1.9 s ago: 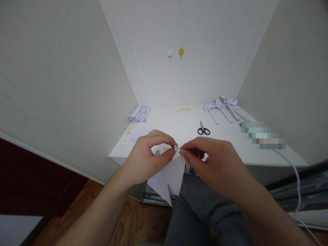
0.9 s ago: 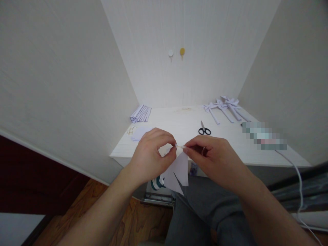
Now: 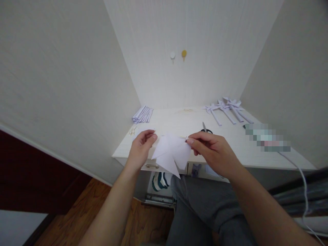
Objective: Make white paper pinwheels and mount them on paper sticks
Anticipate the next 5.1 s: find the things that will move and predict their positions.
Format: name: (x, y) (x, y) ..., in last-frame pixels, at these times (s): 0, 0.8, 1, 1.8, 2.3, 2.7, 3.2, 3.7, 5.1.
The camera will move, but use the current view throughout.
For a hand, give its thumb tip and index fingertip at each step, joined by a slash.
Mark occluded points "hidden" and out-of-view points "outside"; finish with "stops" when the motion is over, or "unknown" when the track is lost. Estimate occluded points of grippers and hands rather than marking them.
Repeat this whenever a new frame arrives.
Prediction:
white paper pinwheel sheet: (171, 153) (174, 161) (177, 175) (170, 186) (169, 187) (167, 191) (165, 186) (162, 184) (166, 176)
wooden toothpick: (183, 139) (179, 146) (177, 153) (174, 158) (176, 159) (175, 159) (175, 156) (173, 159) (173, 159)
left hand: (158, 135)/(157, 133) (173, 148)/(174, 147) (173, 152)/(173, 151) (168, 157)/(165, 157) (169, 157)/(169, 159) (171, 158)/(170, 160) (172, 155)/(166, 152) (166, 158)/(170, 158) (168, 158)/(174, 158)
right hand: (187, 141)/(185, 145) (183, 148)/(181, 153) (184, 155)/(181, 162) (182, 163)/(180, 170) (184, 164)/(181, 171) (182, 160)/(183, 174) (180, 159)/(183, 173) (178, 162)/(180, 175) (176, 160)/(177, 169)

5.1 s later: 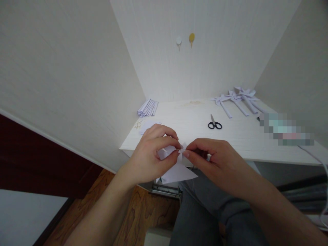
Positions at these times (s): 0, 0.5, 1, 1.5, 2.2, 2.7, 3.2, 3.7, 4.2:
white paper pinwheel sheet: (174, 168) (178, 172) (175, 176) (176, 163) (172, 167) (171, 156) (174, 152) (176, 153) (177, 156)
wooden toothpick: (182, 151) (183, 153) (183, 154) (184, 156) (183, 156) (182, 149) (183, 146) (185, 143) (184, 143)
left hand: (177, 150)/(182, 150) (179, 152)/(183, 154) (180, 155)/(184, 157) (180, 152)/(182, 153) (179, 154)/(180, 153) (169, 142)/(169, 131) (173, 143)/(174, 133) (177, 143)/(174, 138) (178, 145)/(177, 140)
right hand: (185, 153)/(186, 161) (189, 163)/(184, 155) (186, 164)/(185, 162) (185, 155)/(185, 161) (184, 160)/(185, 161) (185, 152)/(187, 158) (187, 150)/(186, 153) (189, 145)/(190, 149) (190, 146)/(188, 149)

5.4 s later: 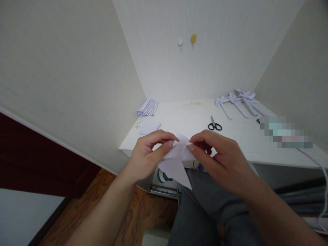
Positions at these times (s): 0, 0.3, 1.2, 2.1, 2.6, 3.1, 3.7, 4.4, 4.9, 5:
white paper pinwheel sheet: (177, 159) (178, 159) (178, 164) (181, 163) (178, 165) (179, 164) (176, 163) (176, 167) (176, 170) (176, 170)
left hand: (175, 142)/(178, 142) (174, 144)/(177, 146) (176, 147)/(179, 148) (176, 146)/(182, 149) (175, 146)/(178, 146) (173, 151)/(177, 149) (175, 151)/(180, 152) (179, 156)/(184, 156) (182, 160)/(187, 160) (181, 160)/(187, 160)
right hand: (191, 146)/(190, 150) (192, 146)/(191, 149) (191, 149)/(189, 153) (190, 147)/(189, 152) (188, 152)/(188, 158) (188, 149)/(189, 155) (187, 153)/(187, 156) (189, 165)/(183, 155) (186, 172)/(182, 160) (186, 172)/(183, 158)

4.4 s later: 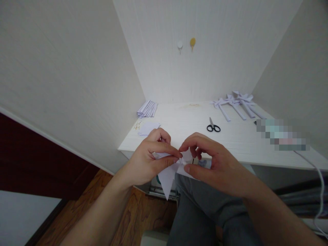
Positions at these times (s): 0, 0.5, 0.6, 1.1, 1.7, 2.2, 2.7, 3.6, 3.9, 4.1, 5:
white paper pinwheel sheet: (175, 168) (175, 171) (175, 171) (177, 170) (178, 176) (180, 177) (180, 177) (176, 172) (175, 169) (176, 167) (176, 162)
left hand: (178, 157)/(183, 157) (180, 161)/(186, 161) (180, 161)/(186, 160) (179, 158)/(181, 159) (177, 161)/(180, 160) (178, 162)/(181, 163) (176, 162)/(180, 164) (173, 158)/(179, 161) (172, 156)/(177, 158) (171, 155)/(176, 157) (172, 154)/(177, 155)
right hand: (188, 165)/(181, 156) (184, 173)/(181, 161) (184, 173)/(182, 159) (186, 168)/(183, 158) (187, 169)/(181, 161) (183, 160)/(185, 167) (181, 166)/(183, 167) (180, 168)/(178, 167) (179, 166)/(178, 164) (178, 164)/(178, 164) (178, 158)/(179, 161)

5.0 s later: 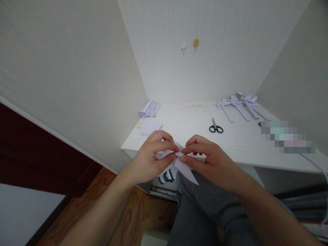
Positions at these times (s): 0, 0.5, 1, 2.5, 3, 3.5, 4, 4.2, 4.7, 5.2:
white paper pinwheel sheet: (179, 161) (181, 157) (177, 153) (182, 167) (183, 174) (183, 176) (183, 178) (182, 180) (185, 184) (185, 184)
wooden toothpick: hidden hidden hidden (179, 155) (179, 161) (178, 166) (178, 166) (179, 167) (178, 171) (178, 171)
left hand: (175, 153)/(179, 155) (175, 150)/(180, 148) (172, 140)/(170, 138) (174, 155)/(177, 153) (175, 163)/(179, 161) (176, 168)/(180, 165) (176, 170)/(171, 165) (177, 173)/(172, 166) (176, 173)/(176, 173) (176, 172)/(175, 173)
right hand: (181, 158)/(181, 160) (183, 154)/(182, 156) (183, 153)/(181, 153) (189, 158)/(186, 160) (190, 164)/(187, 168) (190, 168)/(189, 173) (187, 167)/(187, 174) (187, 167)/(187, 176) (184, 168)/(187, 178) (183, 168)/(184, 176)

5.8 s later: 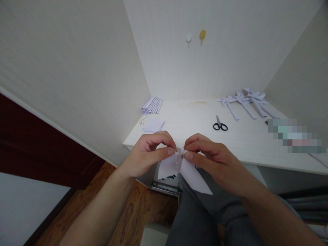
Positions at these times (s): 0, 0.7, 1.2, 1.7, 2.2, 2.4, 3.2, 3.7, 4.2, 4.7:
white paper pinwheel sheet: (182, 165) (180, 148) (180, 144) (181, 151) (183, 150) (184, 148) (184, 146) (186, 145) (186, 145) (188, 145)
wooden toothpick: (179, 153) (183, 143) (183, 142) (183, 146) (185, 147) (186, 147) (187, 146) (188, 146) (188, 145) hidden
left hand: (178, 151)/(178, 154) (168, 136)/(165, 133) (170, 140)/(175, 137) (173, 147)/(179, 144) (176, 148)/(182, 146) (177, 148)/(183, 146) (178, 145)/(184, 144) (179, 148)/(186, 146) stops
right hand: (185, 153)/(184, 161) (188, 144)/(186, 147) (189, 144)/(186, 143) (188, 150)/(184, 149) (190, 149)/(192, 148) (191, 150)/(191, 151) (191, 148)/(191, 150) (191, 149)/(191, 152) (189, 148)/(192, 151) (188, 148)/(189, 153)

